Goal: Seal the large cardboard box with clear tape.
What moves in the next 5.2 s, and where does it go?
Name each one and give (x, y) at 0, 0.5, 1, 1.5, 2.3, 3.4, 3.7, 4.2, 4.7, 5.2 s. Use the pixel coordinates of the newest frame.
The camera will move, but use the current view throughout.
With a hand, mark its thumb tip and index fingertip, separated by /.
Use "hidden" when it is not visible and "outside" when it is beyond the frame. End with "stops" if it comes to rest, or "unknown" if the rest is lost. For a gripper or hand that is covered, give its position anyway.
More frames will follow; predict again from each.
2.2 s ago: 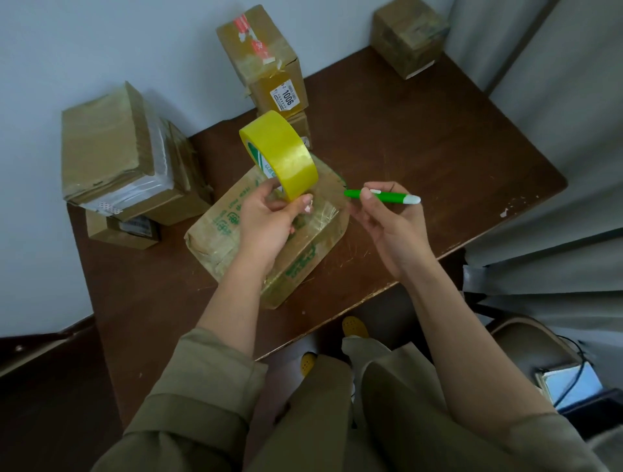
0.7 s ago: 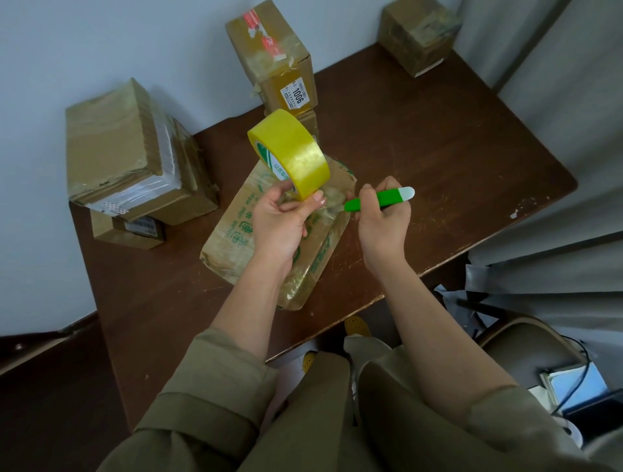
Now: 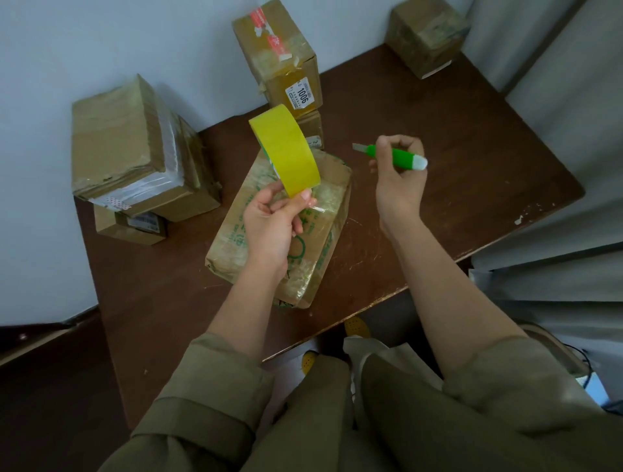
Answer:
yellowish roll of clear tape: (285, 150) (282, 139) (312, 120) (428, 170) (418, 137) (187, 273) (190, 280) (178, 291) stops
green utility knife: (391, 156) (377, 214) (355, 234) stops
large cardboard box with green print: (280, 228) (280, 228) (280, 228) (280, 228) (280, 228) (280, 228) (280, 228) (280, 228) (282, 226) (268, 229)
left hand: (306, 194)/(294, 187) (293, 187)/(280, 167) (314, 176)/(309, 154) (409, 205)/(409, 168) (372, 213)/(357, 198) (190, 331)/(183, 345) (190, 334)/(153, 355) (142, 261)/(137, 259) (213, 237)/(208, 222) (338, 240)/(314, 220)
right hand: (382, 140)/(384, 145) (364, 226)/(372, 200) (385, 214)/(383, 205) (439, 157)/(426, 162) (408, 154)/(411, 140) (177, 330)/(170, 303) (183, 324)/(181, 299) (187, 243)/(172, 235) (357, 170)/(348, 168) (347, 222)/(316, 208)

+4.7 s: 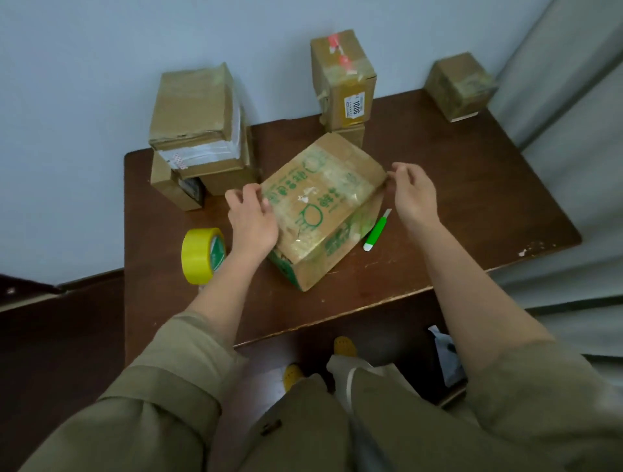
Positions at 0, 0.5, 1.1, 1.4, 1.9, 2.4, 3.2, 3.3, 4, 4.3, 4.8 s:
large cardboard box with green print: (321, 207) (309, 208) (308, 208) (308, 209) (307, 209) (307, 209) stops
left hand: (263, 201)/(259, 190) (374, 222)/(355, 203) (346, 211)/(342, 212) (348, 215)/(343, 216) (341, 213)/(336, 214) (337, 223)/(335, 224) (255, 183)/(250, 172) (245, 187)/(227, 181) (246, 200)/(236, 199) stops
right hand: (398, 170)/(388, 169) (382, 211)/(360, 192) (358, 210)/(361, 203) (355, 221)/(358, 207) (353, 220)/(360, 206) (350, 227)/(361, 213) (320, 191)/(339, 160) (317, 193)/(337, 159) (316, 193)/(330, 159) (322, 183)/(340, 155) (310, 164)/(325, 163)

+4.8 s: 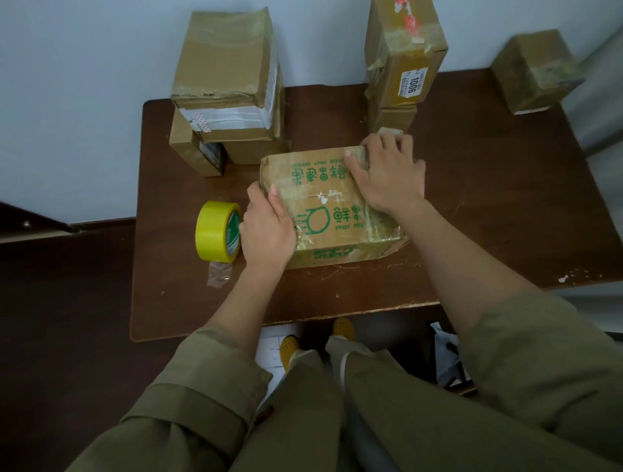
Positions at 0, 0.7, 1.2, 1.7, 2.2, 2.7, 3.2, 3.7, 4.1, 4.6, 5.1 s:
large cardboard box with green print: (333, 204) (333, 203) (331, 198) (347, 199) (328, 189) (340, 190) (350, 181) (336, 193) (334, 192) (335, 194) (332, 197)
left hand: (271, 186)/(262, 184) (264, 184)/(260, 189) (257, 166)/(260, 171) (242, 122)/(249, 152) (246, 165)/(280, 184) (260, 153)/(280, 172) (264, 167)/(279, 170) (267, 185)/(270, 209) (302, 198)/(280, 192) (291, 192)/(289, 195) (164, 227)/(174, 226)
right hand: (349, 151)/(365, 150) (362, 116)/(354, 145) (414, 127)/(409, 125) (437, 134)/(427, 140) (406, 163)/(403, 161) (427, 160)/(410, 173) (442, 168)/(414, 187) (421, 161)/(404, 176) (390, 163)/(370, 181) (412, 153)/(396, 163) (216, 226)/(212, 248)

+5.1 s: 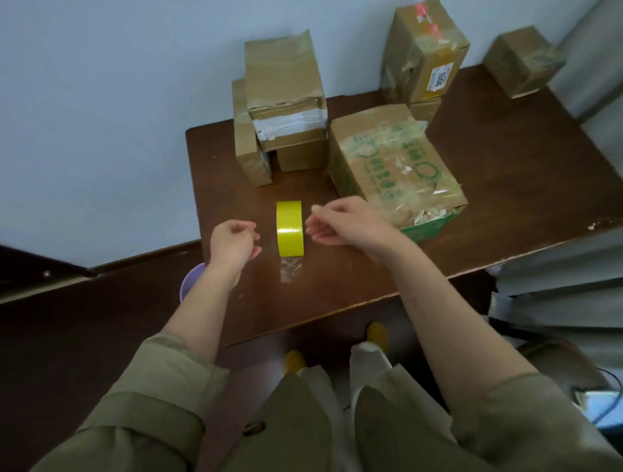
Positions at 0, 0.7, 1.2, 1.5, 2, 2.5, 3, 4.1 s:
yellowish roll of clear tape: (290, 229) (292, 233) (336, 141) (431, 120) (540, 103) (503, 140) (485, 151) (506, 142)
left hand: (247, 227)/(255, 226) (292, 268)/(277, 254) (299, 201)/(297, 202) (365, 170)/(361, 172) (456, 134)/(457, 136) (405, 152)/(411, 151) (390, 158)/(387, 147) (395, 145)/(395, 164)
right hand: (315, 210)/(310, 231) (274, 260)/(272, 254) (308, 153)/(311, 131) (425, 103)/(415, 101) (516, 97)/(521, 91) (456, 174)/(493, 122) (429, 189)/(467, 145) (498, 124)/(491, 126)

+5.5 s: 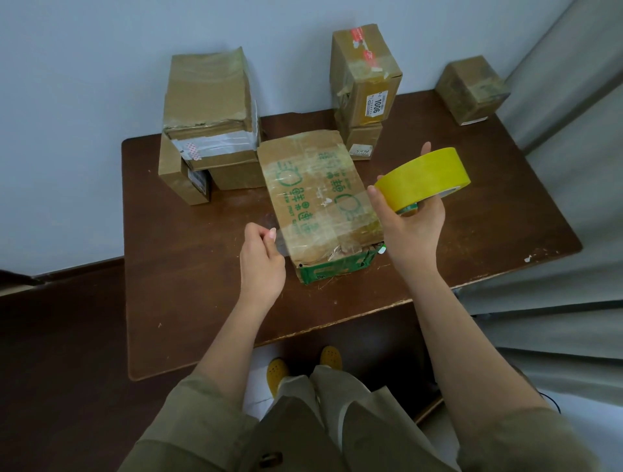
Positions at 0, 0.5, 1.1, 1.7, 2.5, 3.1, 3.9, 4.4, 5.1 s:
yellowish roll of clear tape: (422, 179) (431, 183) (432, 178) (416, 184) (423, 190) (452, 181) (439, 193) (416, 208) (405, 213)
left hand: (267, 227)/(269, 239) (273, 227)/(280, 240) (277, 233)/(282, 246) (285, 243)/(289, 249) (322, 164)/(325, 145) (314, 175)/(319, 155) (323, 174)/(319, 156) (324, 177)/(320, 156) (331, 206)/(305, 179)
right hand: (372, 186)/(431, 143) (383, 186)/(441, 153) (384, 184)/(440, 149) (384, 184)/(431, 154) (398, 180)/(436, 160) (405, 184)/(418, 191) (401, 193)/(414, 201) (383, 209)/(393, 214) (375, 214)/(380, 207)

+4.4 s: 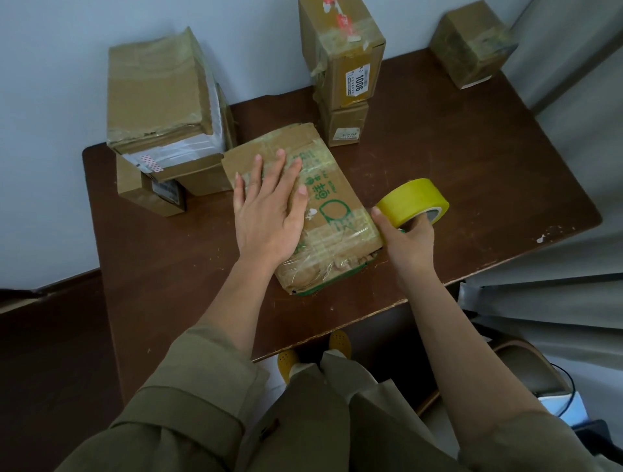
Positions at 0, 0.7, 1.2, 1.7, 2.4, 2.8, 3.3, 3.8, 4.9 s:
yellowish roll of clear tape: (412, 205) (400, 210) (402, 204) (403, 209) (406, 213) (394, 219) (298, 225) (316, 216) (362, 192)
large cardboard box with green print: (303, 206) (302, 206) (306, 199) (307, 203) (304, 200) (296, 203) (261, 234) (255, 234) (264, 234)
left hand: (300, 184)/(295, 155) (312, 216)/(281, 184) (366, 219)/(308, 167) (364, 215)/(307, 172) (367, 177)/(303, 160) (343, 193)/(293, 149) (226, 187)/(161, 205) (226, 216)/(164, 226) (228, 218)/(173, 219)
right hand: (374, 209)/(385, 213) (366, 215)/(370, 205) (368, 209)/(372, 202) (368, 212)/(372, 206) (372, 215)/(374, 212) (366, 208)/(386, 184) (262, 235)/(280, 187) (278, 220)/(284, 194) (331, 196)/(342, 195)

